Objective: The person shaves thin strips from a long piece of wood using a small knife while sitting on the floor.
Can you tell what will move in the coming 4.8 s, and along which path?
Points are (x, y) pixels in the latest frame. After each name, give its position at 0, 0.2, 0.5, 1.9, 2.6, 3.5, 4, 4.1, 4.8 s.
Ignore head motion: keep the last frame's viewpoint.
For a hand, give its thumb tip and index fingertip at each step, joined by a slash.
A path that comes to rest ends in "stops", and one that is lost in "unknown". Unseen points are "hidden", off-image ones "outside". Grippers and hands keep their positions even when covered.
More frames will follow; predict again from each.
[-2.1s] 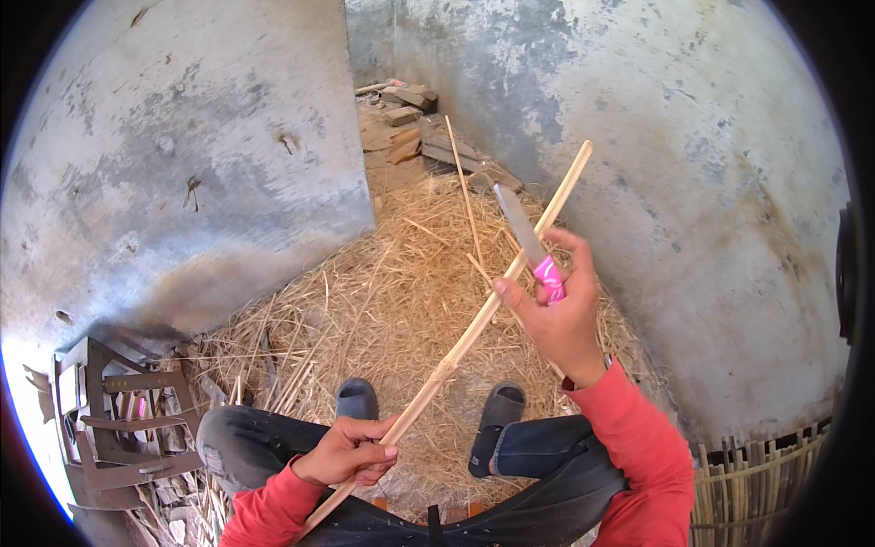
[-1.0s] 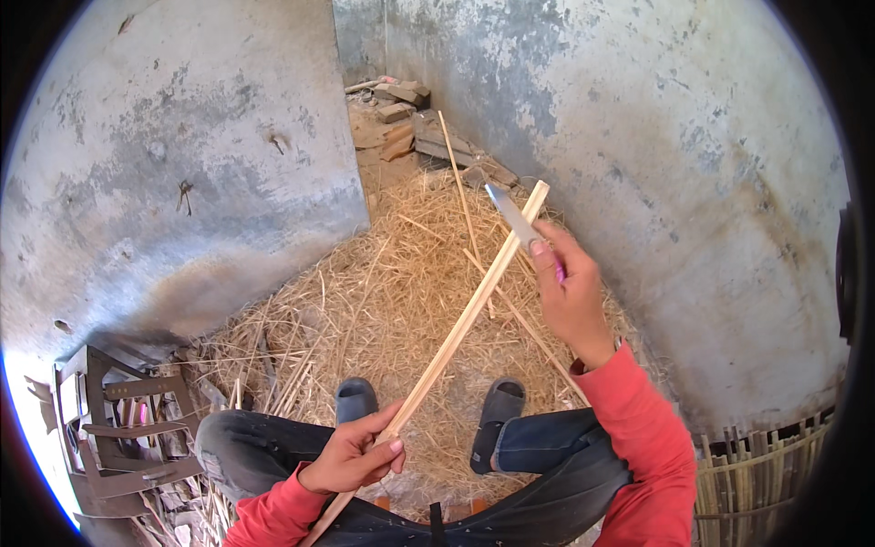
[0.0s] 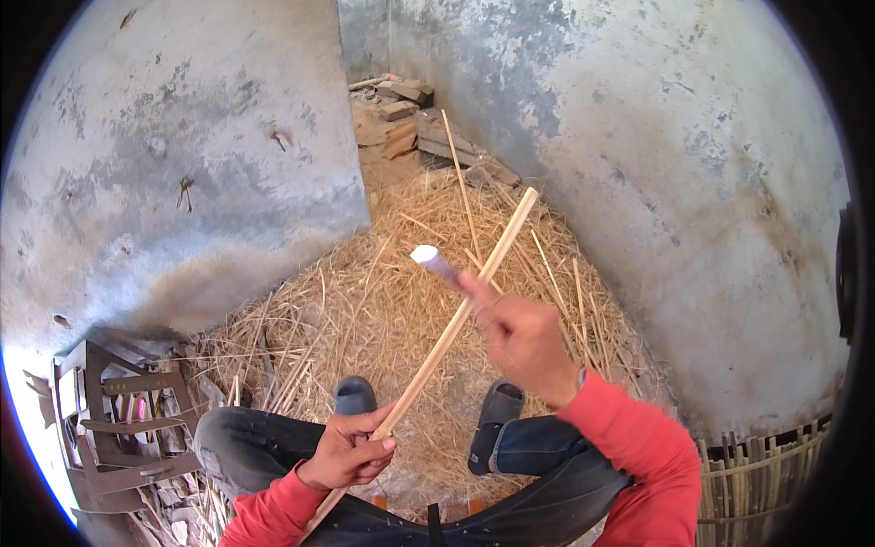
small knife with pink handle: (455, 279) (401, 371) (506, 227) (474, 280) (512, 239) (474, 288) (499, 246) (453, 296) (463, 275)
left hand: (389, 446)/(400, 400) (383, 432)/(400, 396) (386, 433)/(410, 416) (394, 442)/(399, 414) (397, 448)/(404, 412) (372, 442)/(388, 464) (369, 446)/(375, 467) (369, 442)/(376, 462) (371, 432)/(379, 455)
right hand: (483, 307)/(471, 276) (438, 378)/(414, 350) (521, 252)/(514, 217) (503, 289)/(490, 265) (511, 260)/(514, 219) (490, 309)/(482, 279) (506, 268)/(502, 235) (476, 312)/(468, 281) (462, 322)/(451, 283)

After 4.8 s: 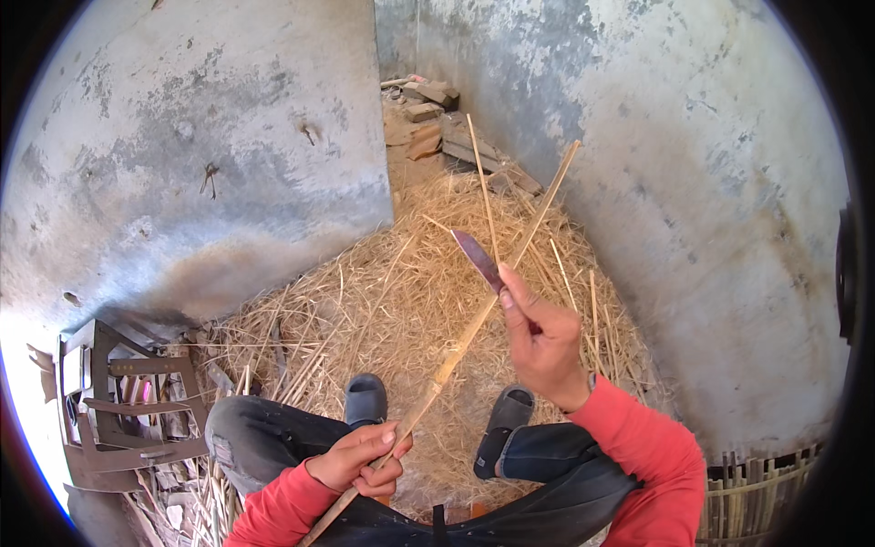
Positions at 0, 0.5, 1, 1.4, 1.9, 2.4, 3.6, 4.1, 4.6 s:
long flat bamboo strip: (453, 360) (450, 358) (454, 359) (386, 325) (461, 359) (452, 365) (474, 376) (441, 359) (436, 343)
small knife with pink handle: (495, 279) (436, 366) (454, 345) (427, 390) (547, 228) (440, 353) (585, 222) (428, 375) (446, 354)
left hand: (391, 429)/(397, 452) (387, 430)/(390, 453) (399, 429)/(412, 446) (358, 399)/(371, 414) (382, 443)/(378, 469) (389, 430)/(383, 460) (426, 447)/(452, 426) (418, 418)/(442, 392) (423, 423)/(430, 381)
right hand: (491, 325)/(483, 286) (451, 381)/(434, 350) (457, 373)/(454, 322) (448, 410)/(426, 373) (559, 254)/(557, 220) (473, 361)/(456, 344) (583, 241)/(582, 212) (450, 386)/(434, 363) (449, 384)/(442, 341)

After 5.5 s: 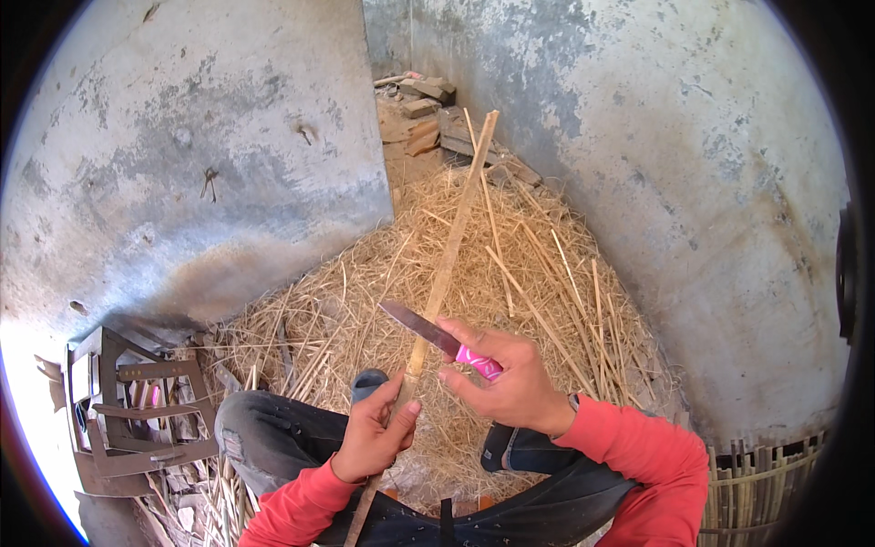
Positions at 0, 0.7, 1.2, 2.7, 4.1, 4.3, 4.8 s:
long flat bamboo strip: (425, 332) (432, 333) (415, 337) (438, 344) (472, 373) (459, 369) (461, 372)
small knife with pink handle: (444, 342) (412, 384) (439, 348) (432, 373) (605, 214) (542, 248) (561, 224)
left hand: (416, 405)/(411, 366) (424, 408)/(415, 373) (408, 405)/(413, 370) (385, 410)/(425, 397) (409, 440)/(442, 431) (402, 432)/(434, 424) (407, 437)/(436, 424)
right hand: (452, 374)/(443, 323) (438, 402)/(413, 353) (445, 375)/(450, 353) (452, 383)/(477, 371) (567, 230)/(603, 249) (525, 269)/(558, 268) (571, 246)/(564, 211)

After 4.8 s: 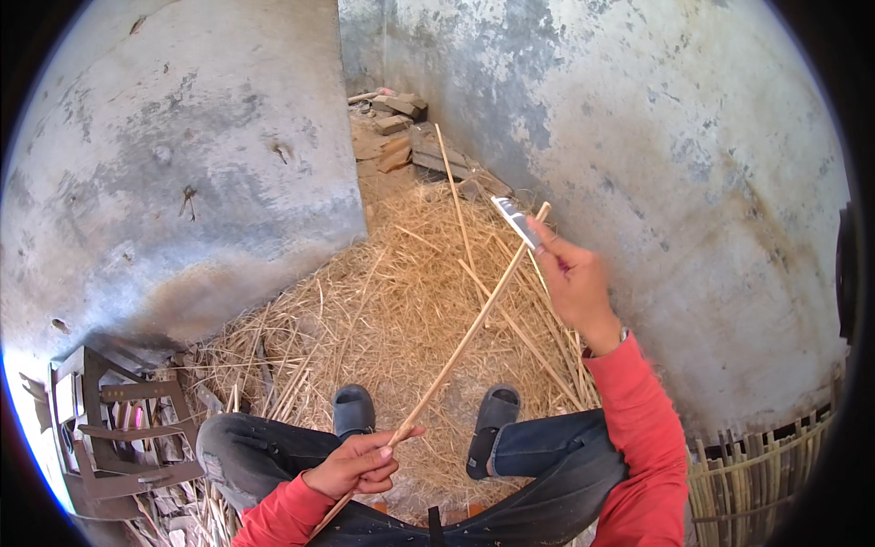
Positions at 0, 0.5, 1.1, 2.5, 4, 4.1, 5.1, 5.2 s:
long flat bamboo strip: (437, 382) (425, 376) (419, 373) (410, 374) (420, 380) (418, 380) (430, 381) (419, 379)
small knife with pink handle: (528, 235) (512, 234) (450, 283) (501, 250) (468, 270) (457, 283) (510, 222) (464, 270)
left hand: (390, 446)/(417, 434) (376, 434)/(410, 427) (379, 431)/(413, 422) (376, 427)/(400, 435) (388, 436)/(387, 459) (388, 435)/(387, 458) (396, 438)/(394, 456) (395, 434)/(393, 452)
right hand: (538, 256)/(530, 223) (513, 256)/(506, 247) (463, 325)/(449, 296) (510, 270)/(501, 241) (484, 287)/(474, 260) (478, 294)/(468, 268) (517, 249)/(513, 220) (486, 282)/(479, 252)

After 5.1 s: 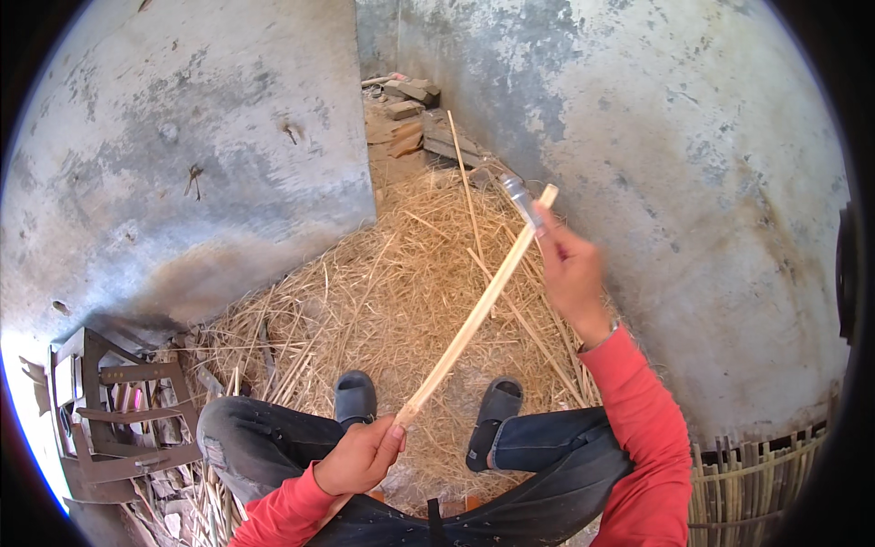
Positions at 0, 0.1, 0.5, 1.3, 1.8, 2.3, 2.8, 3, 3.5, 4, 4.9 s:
long flat bamboo strip: (439, 372) (428, 369) (422, 368) (417, 354) (437, 370) (421, 373) (405, 357) (420, 346) (434, 360) (416, 358) (397, 345)
small knife with pink handle: (528, 212) (479, 259) (458, 296) (400, 380) (543, 207) (472, 271) (385, 370) (418, 337) (487, 274) (412, 363) (416, 347)
left hand: (402, 429)/(398, 447) (401, 425)/(398, 443) (394, 423)/(393, 444) (388, 413)/(390, 436) (385, 423)/(384, 456) (389, 417)/(389, 447) (375, 398)/(378, 432) (377, 408)/(379, 440) (389, 424)/(390, 450) (393, 412)/(396, 427) (367, 392)/(384, 420)
right hand: (534, 239)/(531, 210) (501, 272)/(495, 241) (471, 315)/(464, 284) (424, 398)/(410, 386) (548, 224)/(545, 197) (484, 287)/(475, 260) (414, 391)/(396, 366) (429, 364)/(413, 341) (467, 312)/(495, 245) (420, 391)/(406, 339) (412, 387)/(414, 323)

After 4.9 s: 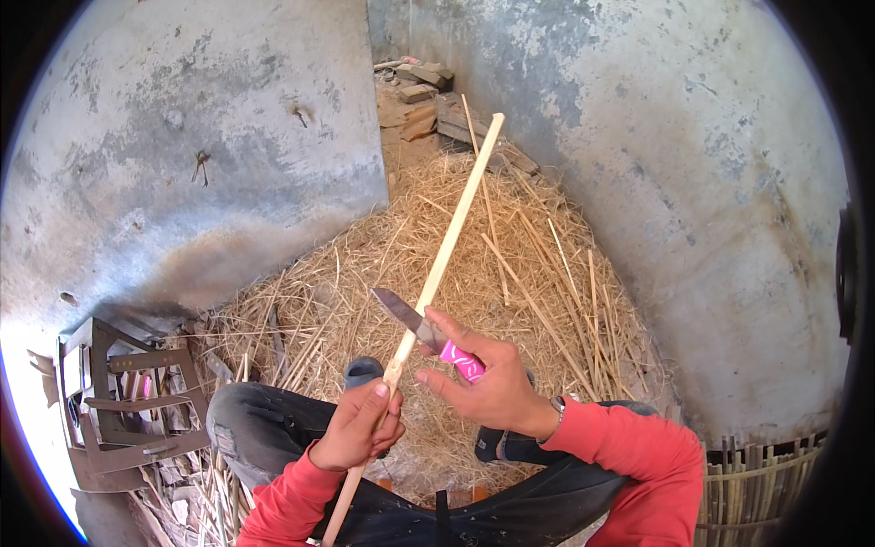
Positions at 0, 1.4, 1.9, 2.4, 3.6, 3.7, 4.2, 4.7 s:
long flat bamboo strip: (412, 334) (436, 344) (438, 354) (437, 356) (433, 351) (431, 347) (454, 343) (461, 361)
small knife with pink handle: (432, 336) (438, 309) (540, 205) (514, 238) (414, 347) (398, 373) (466, 307) (603, 181)
left hand: (380, 382)/(396, 411) (390, 402)/(376, 436) (384, 403)/(421, 424) (391, 400)/(433, 413) (393, 391)/(430, 389) (388, 390)/(426, 389) (407, 411)/(431, 394) (404, 424)/(432, 414)
right hand: (426, 378)/(430, 312) (468, 337)/(447, 307) (549, 227)/(545, 196) (531, 260)/(521, 229) (451, 368)/(429, 341) (433, 392)/(406, 354) (454, 352)/(470, 274) (601, 201)/(610, 167)

